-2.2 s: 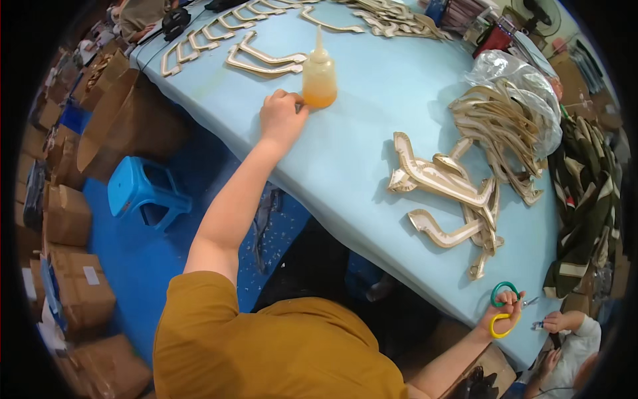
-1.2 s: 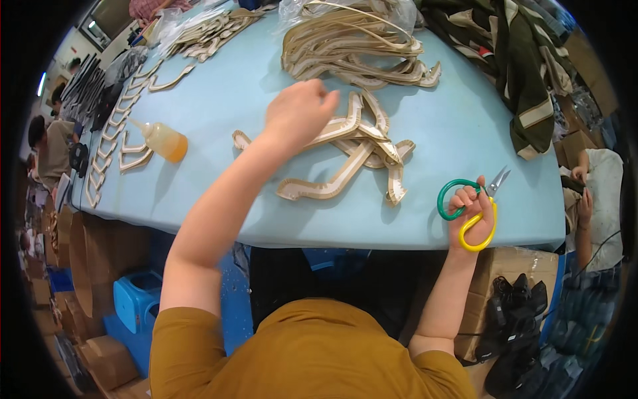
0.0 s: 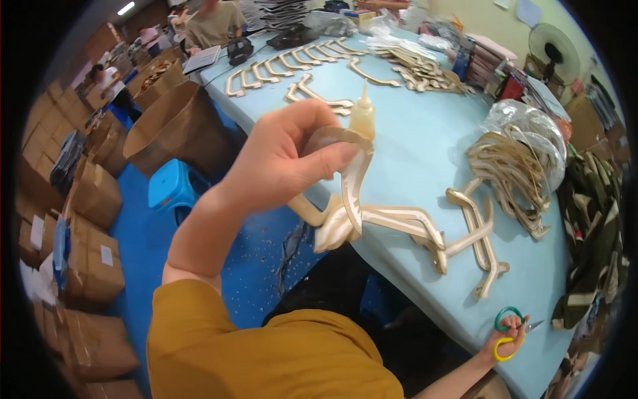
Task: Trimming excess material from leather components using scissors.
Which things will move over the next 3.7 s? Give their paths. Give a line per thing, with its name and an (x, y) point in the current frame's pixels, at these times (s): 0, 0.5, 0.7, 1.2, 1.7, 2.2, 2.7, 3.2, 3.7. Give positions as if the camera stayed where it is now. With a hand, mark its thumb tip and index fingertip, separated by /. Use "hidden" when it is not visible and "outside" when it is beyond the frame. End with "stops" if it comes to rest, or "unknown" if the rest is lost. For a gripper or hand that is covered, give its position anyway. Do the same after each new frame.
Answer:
green and yellow handled scissors: (515, 331) (412, 224) (393, 229) (476, 205) (494, 233) (506, 221) (540, 197) (539, 193) (526, 271)
beige curved leather strip: (354, 165) (402, 128) (388, 134) (445, 105) (451, 138) (436, 158) (446, 166) (394, 103) (373, 236)
bunch of beige leather strips: (379, 221) (363, 201) (350, 210) (409, 175) (444, 201) (465, 187) (491, 155) (505, 154) (472, 217)
left hand: (350, 153)/(344, 142) (398, 117)/(390, 117) (381, 118)/(373, 119) (439, 94)/(435, 97) (469, 116)/(468, 118) (450, 134)/(457, 138) (445, 153)/(451, 149) (393, 88)/(398, 82) (369, 223)/(373, 219)
right hand: (524, 324)/(528, 312) (401, 232)/(422, 215) (387, 227)/(399, 212) (456, 211)/(465, 192) (487, 230)/(489, 210) (513, 216)/(515, 198) (539, 187)/(545, 171) (540, 177)/(537, 165) (519, 259)/(530, 257)

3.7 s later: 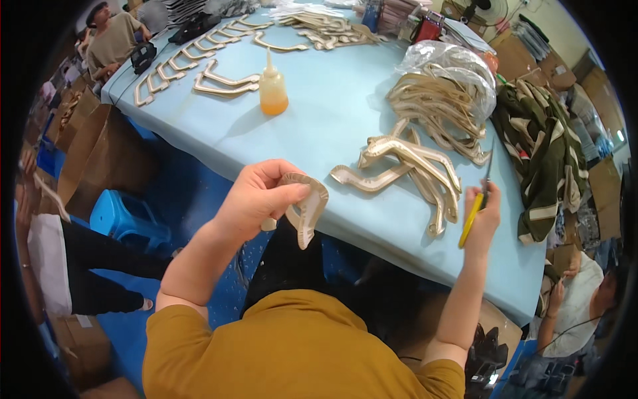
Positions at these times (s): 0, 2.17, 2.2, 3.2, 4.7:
green and yellow handled scissors: (480, 199) (385, 230) (386, 230) (380, 255) (382, 246)
beige curved leather strip: (312, 201) (347, 235) (347, 233) hidden (341, 237)
left hand: (302, 189)/(304, 183) (338, 234)/(339, 226) (337, 231)/(337, 224) unknown
right hand: (469, 190)/(480, 185) (358, 239)/(368, 217) (361, 239)/(373, 217) (384, 256)/(386, 245) (354, 250)/(364, 229)

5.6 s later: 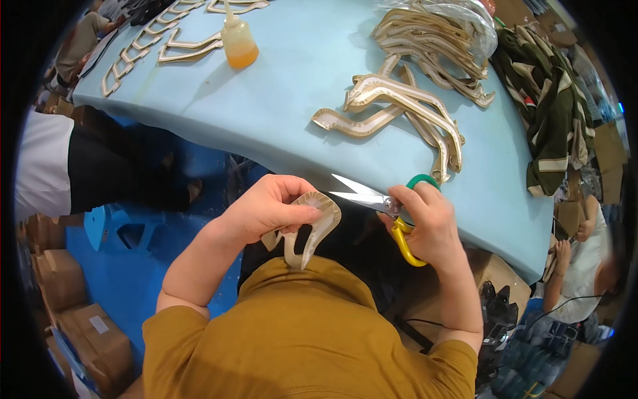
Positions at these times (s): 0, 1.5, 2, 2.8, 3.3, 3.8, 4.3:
green and yellow handled scissors: (395, 210) (409, 208) (383, 213) (384, 190) (390, 257) (387, 199) (374, 222)
beige curved leather strip: (321, 214) (326, 209) (342, 203) (328, 177) (323, 259) (329, 178) (331, 204)
left hand: (319, 214)/(321, 207) (321, 197)/(325, 197) (335, 192)/(340, 188) (277, 173)/(290, 150) (282, 201)/(301, 197) (308, 232)/(323, 217) (314, 236)/(334, 201)
right hand: (392, 216)/(397, 196) (382, 218)/(392, 191) (350, 218)/(358, 186) (351, 197)/(370, 155) (349, 277)/(351, 229) (353, 218)/(360, 168) (339, 226)/(359, 176)

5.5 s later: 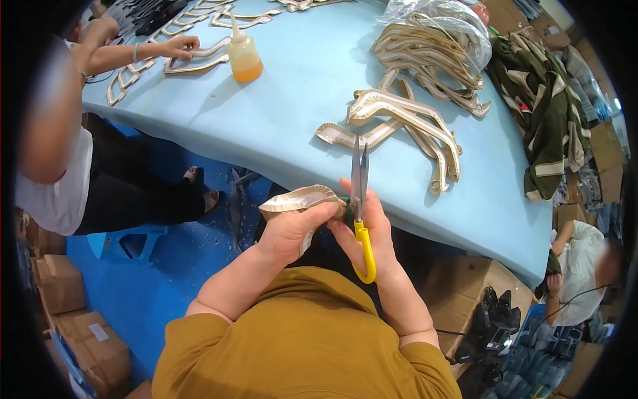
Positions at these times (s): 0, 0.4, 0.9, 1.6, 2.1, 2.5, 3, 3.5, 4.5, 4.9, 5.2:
green and yellow handled scissors: (359, 218) (386, 224) (395, 220) (393, 221) (399, 224) (401, 223) (404, 223) (382, 211) (407, 198) (397, 205) (394, 206)
beige curved leather strip: (313, 199) (305, 197) (307, 199) (307, 205) (310, 208) (311, 208) (310, 199) (325, 196) (363, 212) (364, 232) (361, 233)
left hand: (328, 206)/(336, 196) (322, 203)/(326, 191) (322, 212)/(327, 193) (322, 217)/(330, 200) (328, 222)/(334, 207) (328, 221)/(335, 206) (322, 208)/(327, 194) (347, 205)/(350, 187) (360, 201)/(359, 184) (354, 225)/(361, 217) (352, 229)/(353, 223)
right hand: (333, 225)/(343, 185) (376, 228)/(381, 200) (397, 227)/(396, 201) (398, 222)/(394, 204) (405, 226)/(401, 208) (408, 223)/(404, 207) (394, 224)/(395, 204) (353, 210)/(365, 185) (377, 210)/(387, 165) (376, 227)/(370, 189) (372, 229)/(367, 196)

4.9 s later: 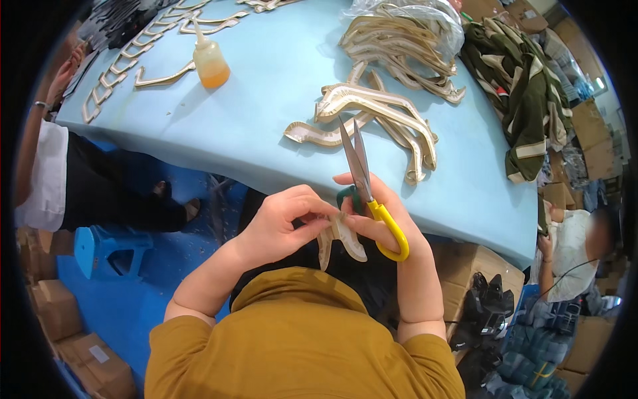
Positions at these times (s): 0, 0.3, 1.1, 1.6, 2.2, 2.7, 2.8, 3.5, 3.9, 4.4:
green and yellow handled scissors: (370, 199) (367, 201) (375, 224) (378, 228) (377, 230) (431, 224) (439, 224) (469, 208) (469, 201) (437, 239)
beige curved leather strip: (338, 229) (336, 231) (324, 219) (326, 220) (332, 232) (369, 201) (360, 201) outside (437, 57) (416, 36)
left hand: (326, 223)/(333, 215) (326, 228)/(326, 221) (316, 209)/(317, 204) (320, 214)/(319, 209) (322, 218)/(322, 217) (357, 269)/(352, 197) (365, 274)/(367, 219) outside (455, 58)/(466, 52) (458, 178)/(460, 175)
right hand: (350, 224)/(340, 185) (346, 226)/(338, 193) (372, 228)/(377, 206) (383, 228)/(378, 212) (349, 244)/(357, 207) (402, 216)/(413, 195) (409, 214)/(420, 194) (470, 199)/(473, 188) (463, 204)/(459, 187) (434, 260)/(417, 239)

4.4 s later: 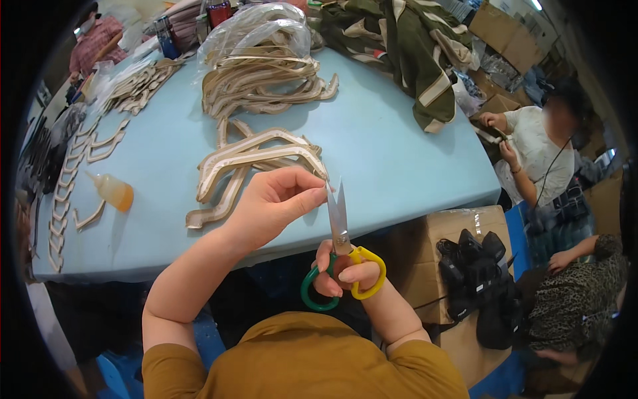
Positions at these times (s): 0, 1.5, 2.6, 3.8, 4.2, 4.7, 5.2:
green and yellow handled scissors: (342, 256) (379, 192) (511, 60) (391, 176) (388, 175) (376, 171) (390, 154)
left hand: (320, 195)/(327, 187) (210, 337)/(211, 340) (219, 316)/(215, 315) (254, 225)/(253, 226) (310, 208)/(290, 193) (282, 191)/(275, 202) (287, 190)/(278, 199)
right hand: (348, 278)/(321, 267) (391, 181)/(381, 170) (517, 34)/(502, 27) (395, 162)/(387, 153) (392, 159)/(383, 152) (378, 160)/(369, 152) (387, 141)/(376, 134)

